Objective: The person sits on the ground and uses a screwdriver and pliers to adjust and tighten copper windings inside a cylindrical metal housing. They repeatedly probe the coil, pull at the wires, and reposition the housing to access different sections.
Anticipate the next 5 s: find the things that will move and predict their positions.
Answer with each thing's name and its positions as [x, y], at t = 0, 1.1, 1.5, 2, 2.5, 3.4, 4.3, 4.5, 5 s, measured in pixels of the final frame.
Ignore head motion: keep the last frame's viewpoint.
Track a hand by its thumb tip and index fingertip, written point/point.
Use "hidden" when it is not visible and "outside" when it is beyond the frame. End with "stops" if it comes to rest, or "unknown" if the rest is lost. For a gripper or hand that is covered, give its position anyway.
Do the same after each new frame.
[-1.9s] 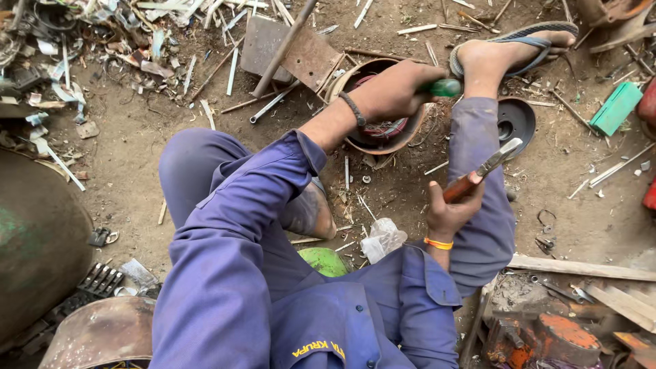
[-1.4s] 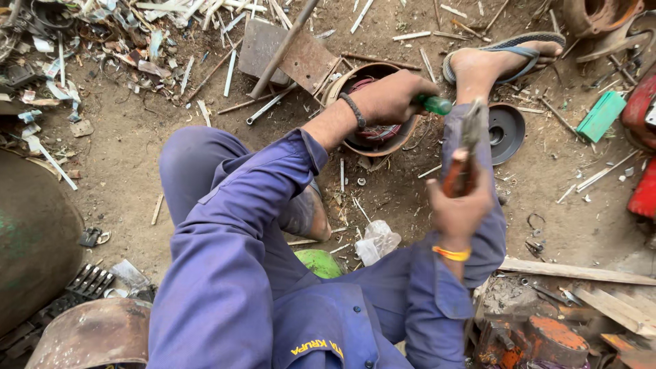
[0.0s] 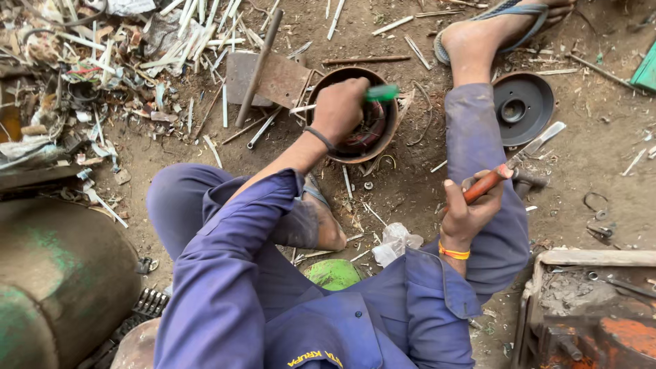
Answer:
green-handled screwdriver: [354, 98] [360, 120] [350, 84] [354, 86] [340, 96] [345, 100] [343, 96] [338, 90] [338, 93]
red-handled pliers: [506, 169] [488, 164] [466, 153] [419, 120] [406, 115] [437, 151] [439, 142] stops
left hand: [359, 95]/[360, 92] [357, 118]/[368, 116] [370, 90]/[371, 82] [382, 80]/[382, 80] [360, 80]/[360, 85] [367, 99]/[360, 95] [349, 93]/[362, 82] [346, 89]/[358, 85] [350, 91]/[359, 88]
right hand: [449, 181]/[476, 178] [438, 181]/[462, 172] [418, 169]/[446, 158] [392, 112]/[425, 127] [397, 115]/[421, 124] [412, 170]/[421, 163] [422, 158]/[418, 154] stops

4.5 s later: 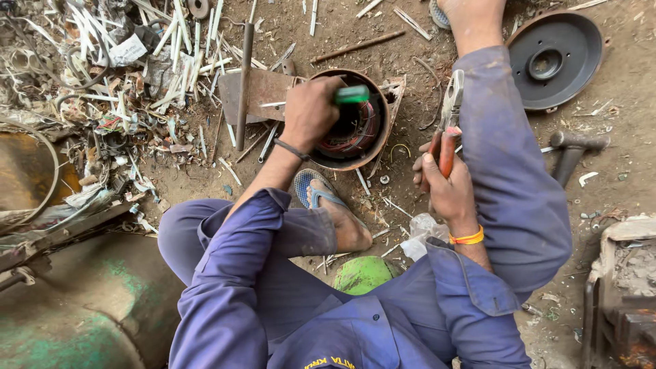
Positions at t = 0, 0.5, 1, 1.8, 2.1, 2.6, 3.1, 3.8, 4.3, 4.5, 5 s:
green-handled screwdriver: [323, 97] [323, 100] [324, 106] [327, 116] [343, 168] [334, 121] [348, 115] [353, 184] [420, 186] [398, 171] [386, 149]
red-handled pliers: [447, 130] [443, 132] [440, 130] [439, 130] [440, 131] [440, 131] [443, 131] [440, 133] [398, 165] stops
left hand: [331, 95]/[344, 86] [336, 96]/[345, 90] [339, 95]/[337, 103] [340, 113]/[337, 112] [360, 169]/[352, 166] [346, 121]/[355, 104] [367, 106]/[362, 107] [370, 190]/[368, 175] [344, 152]/[322, 126] [304, 97]/[269, 89] [300, 96]/[290, 96]
right hand: [426, 155]/[422, 150] [422, 156]/[419, 152] [423, 157]/[421, 153] [420, 158]/[418, 154] [422, 159]/[420, 153] [419, 158]/[418, 153] [423, 158]/[421, 154] [421, 159]/[435, 162] [403, 191]/[402, 177] [395, 186]/[397, 159] [389, 157]/[387, 140]

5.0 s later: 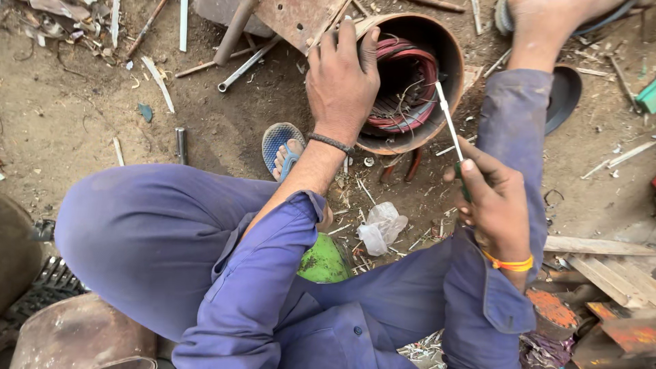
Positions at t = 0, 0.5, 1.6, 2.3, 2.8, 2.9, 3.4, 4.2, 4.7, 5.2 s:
green-handled screwdriver: [457, 152] [448, 147] [448, 145] [455, 171] [449, 161] [444, 158] [451, 155] [446, 131] [437, 156] [428, 179]
cylindrical metal housing with copper windings: [395, 84] [398, 84] [391, 82] [392, 78] [394, 81] [395, 81] [394, 82] [391, 81] [374, 77] [379, 79]
left hand: [377, 35]/[349, 24] [373, 36]/[353, 25] [371, 30]/[355, 29] [369, 30]/[353, 36] [371, 30]/[353, 34] [371, 30]/[354, 35] [370, 29]/[355, 32] [369, 29]/[355, 32] [362, 26]/[347, 33] [361, 26]/[345, 31]
right hand: [464, 165]/[456, 140] [453, 159]/[449, 133] [455, 150]/[440, 175] [459, 180]/[443, 192] [452, 168]/[439, 192] [449, 166]/[435, 189] [456, 163]/[443, 188] [456, 137]/[444, 166] [456, 237]/[440, 239] [439, 186]/[427, 210]

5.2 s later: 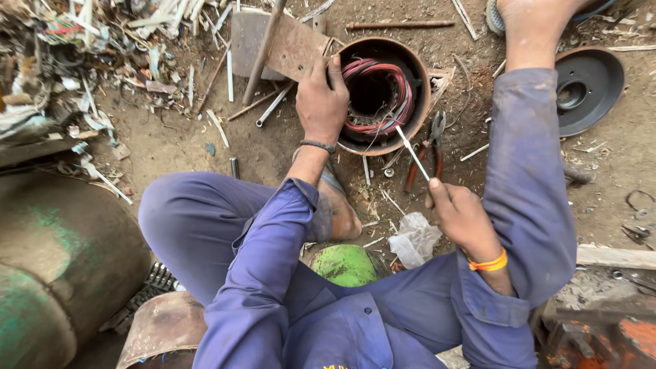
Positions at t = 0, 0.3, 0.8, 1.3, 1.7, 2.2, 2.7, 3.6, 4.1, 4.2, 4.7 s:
green-handled screwdriver: [425, 176] [414, 183] [406, 181] [401, 181] [402, 155] [442, 163] [484, 173] [443, 179] [458, 182] [453, 182] [464, 185]
left hand: [335, 57]/[329, 64] [337, 60]/[330, 69] [335, 62]/[330, 64] [338, 61]/[334, 67] [336, 60]/[332, 64] [342, 57]/[339, 62] [396, 98]/[381, 77] outside [325, 128]/[322, 122] [334, 126]/[327, 123] [304, 92]/[300, 93]
right hand: [434, 181]/[431, 207] [420, 182]/[407, 205] [412, 185]/[397, 206] [408, 182]/[394, 206] [403, 157]/[389, 178] outside [494, 177]/[468, 193] [450, 194]/[428, 207] [460, 193]/[438, 199] [454, 194]/[435, 200] [466, 192]/[447, 198]

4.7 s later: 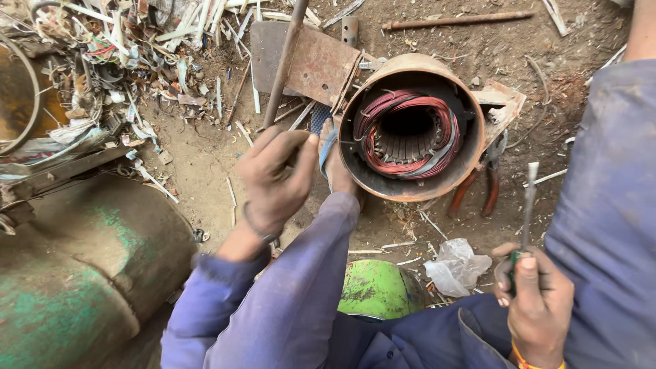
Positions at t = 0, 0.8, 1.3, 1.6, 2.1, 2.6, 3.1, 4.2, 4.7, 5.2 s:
green-handled screwdriver: [523, 244] [492, 225] [424, 217] [430, 217] [438, 219] [441, 219] [444, 216] [487, 214] [527, 201] hidden
left hand: [321, 140]/[316, 142] [352, 137]/[344, 120] [350, 163]/[349, 147] [365, 159]/[363, 150] [283, 124]/[288, 109] [328, 119]/[328, 102] [366, 125]/[379, 107] [402, 132]/[403, 100] [425, 136]/[438, 97] [425, 131]/[436, 113]
right hand: [524, 256]/[498, 255] [490, 240]/[471, 242] [428, 240]/[427, 223] [432, 239]/[429, 223] [441, 237]/[440, 221] [442, 235]/[444, 220] [445, 234]/[444, 219] [489, 231]/[485, 212] [507, 220]/[522, 208] [515, 127]/[527, 102]

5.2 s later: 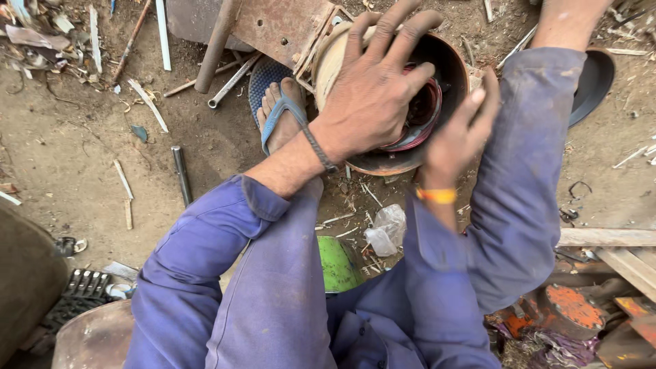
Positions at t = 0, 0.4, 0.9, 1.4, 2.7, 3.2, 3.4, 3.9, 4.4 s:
cylindrical metal housing with copper windings: [395, 97] [395, 95] [394, 100] [395, 100] [407, 91] stops
left hand: [407, 92]/[419, 75] [415, 88]/[419, 68] [378, 143]/[379, 124] [397, 138]/[416, 77] [386, 156]/[409, 119] [368, 161]/[387, 133] [376, 156]/[395, 129] [406, 130]/[409, 116] [407, 121]/[404, 110]
right hand: [484, 92]/[486, 70] [474, 90]/[463, 72] [471, 89]/[463, 77] [468, 89]/[467, 74] [409, 123]/[477, 51] [422, 103]/[481, 15] [425, 101]/[493, 16] [418, 156]/[428, 134] [384, 185]/[383, 162]

